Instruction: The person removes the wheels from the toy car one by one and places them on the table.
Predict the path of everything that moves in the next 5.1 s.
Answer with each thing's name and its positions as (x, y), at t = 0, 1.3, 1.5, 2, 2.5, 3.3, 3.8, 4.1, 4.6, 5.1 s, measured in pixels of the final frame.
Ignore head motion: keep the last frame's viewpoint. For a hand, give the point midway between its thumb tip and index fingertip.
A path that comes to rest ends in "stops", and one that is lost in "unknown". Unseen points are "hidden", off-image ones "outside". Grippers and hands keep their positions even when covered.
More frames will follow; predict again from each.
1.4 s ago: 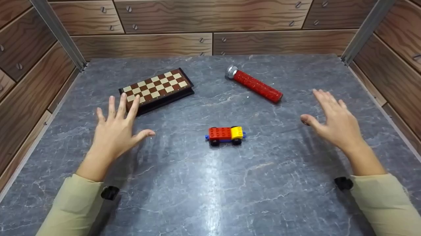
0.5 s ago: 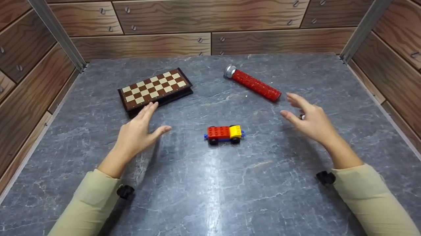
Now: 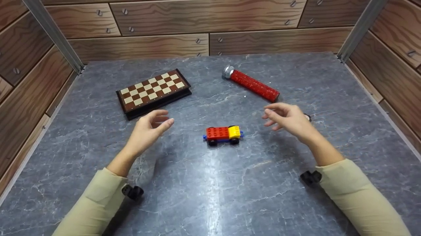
red and yellow toy brick car: (223, 134) (223, 134) (223, 134) (226, 129) (226, 125) (225, 130) (225, 131) (223, 128) (220, 121) (221, 123)
small black toy wheel: (234, 141) (234, 141) (234, 140) (238, 135) (238, 129) (238, 127) (237, 125) (234, 120) (231, 111) (232, 113)
small black toy wheel: (212, 142) (212, 142) (212, 142) (216, 138) (217, 136) (221, 143) (225, 146) (224, 142) (225, 134) (227, 136)
left hand: (179, 120) (209, 130) (212, 131) (215, 129) (214, 126) (223, 130) (226, 133) (224, 130) (221, 124) (223, 126)
right hand: (269, 114) (246, 130) (244, 132) (244, 127) (244, 120) (239, 117) (236, 116) stops

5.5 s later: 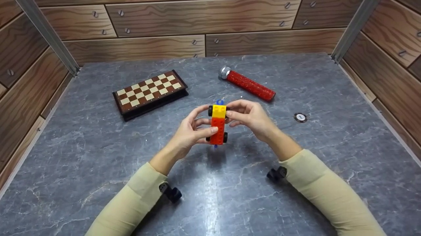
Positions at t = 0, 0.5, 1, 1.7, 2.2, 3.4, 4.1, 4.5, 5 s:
small black toy wheel: (226, 138) (226, 138) (226, 142) (224, 145) (223, 146) (223, 146) (224, 144) (226, 147) (227, 147)
right hand: (232, 114) (232, 113) (233, 117) (234, 122) (235, 122) (233, 122) (234, 122) (236, 125) (237, 124)

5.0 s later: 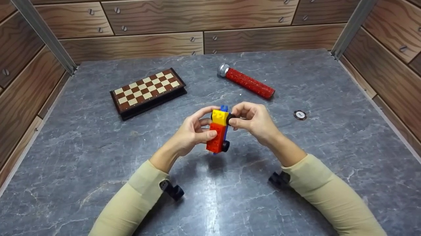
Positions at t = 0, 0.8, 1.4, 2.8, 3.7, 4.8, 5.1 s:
red and yellow toy brick car: (218, 130) (217, 131) (217, 129) (210, 124) (212, 122) stops
small black toy wheel: (231, 119) (230, 120) (231, 120) (232, 111) (238, 111) (240, 118) (240, 119)
small black toy wheel: (226, 146) (226, 146) (224, 145) (219, 137) (222, 134) (222, 132) (221, 131)
left hand: (225, 124) (225, 125) (226, 125) (219, 118) (217, 118) (216, 115) (216, 115)
right hand: (236, 122) (236, 122) (237, 123) (237, 114) (244, 113) (248, 117) (244, 115)

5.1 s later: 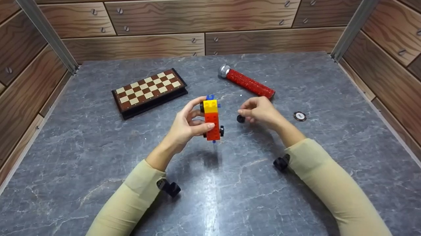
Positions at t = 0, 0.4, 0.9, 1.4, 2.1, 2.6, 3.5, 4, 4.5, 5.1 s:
red and yellow toy brick car: (212, 119) (212, 118) (210, 115) (210, 114) (210, 115) (210, 117) (211, 117) (211, 117) (212, 118) (208, 110)
small black toy wheel: (222, 130) (222, 129) (222, 126) (221, 126) (222, 127) (222, 129) (223, 130) (223, 130) (223, 132) (221, 121)
left hand: (216, 114) (216, 113) (214, 110) (214, 109) (214, 110) (215, 112) (216, 112) (217, 111) (218, 112) (212, 106)
right hand: (245, 115) (240, 117) (233, 123) (228, 127) (227, 130) (228, 132) (228, 131) (228, 132) (228, 134) (226, 127)

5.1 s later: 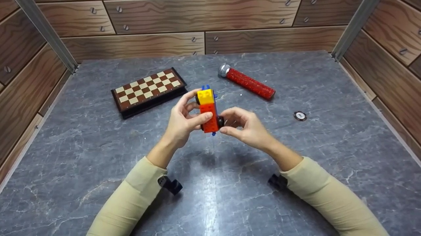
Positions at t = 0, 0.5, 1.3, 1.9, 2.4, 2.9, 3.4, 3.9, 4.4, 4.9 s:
small black toy wheel: (221, 121) (221, 121) (221, 123) (222, 124) (224, 125) (224, 125) (225, 120) (235, 112) (250, 107) (256, 112)
right hand: (226, 127) (225, 127) (225, 127) (228, 129) (229, 129) (228, 129) (231, 125) (242, 115) (256, 109) (262, 115)

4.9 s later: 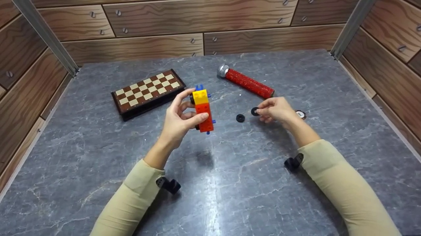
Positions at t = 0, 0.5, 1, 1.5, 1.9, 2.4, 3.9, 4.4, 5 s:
red and yellow toy brick car: (203, 109) (205, 112) (206, 113) (207, 114) (208, 115) (212, 118) (217, 112) (218, 110) (218, 117)
left hand: (208, 106) (210, 108) (211, 109) (212, 109) (213, 110) (218, 113) (217, 113) stops
right hand: (261, 114) (262, 119) (263, 118) (261, 116) (254, 112) (241, 109) (232, 104) (236, 104) (238, 113)

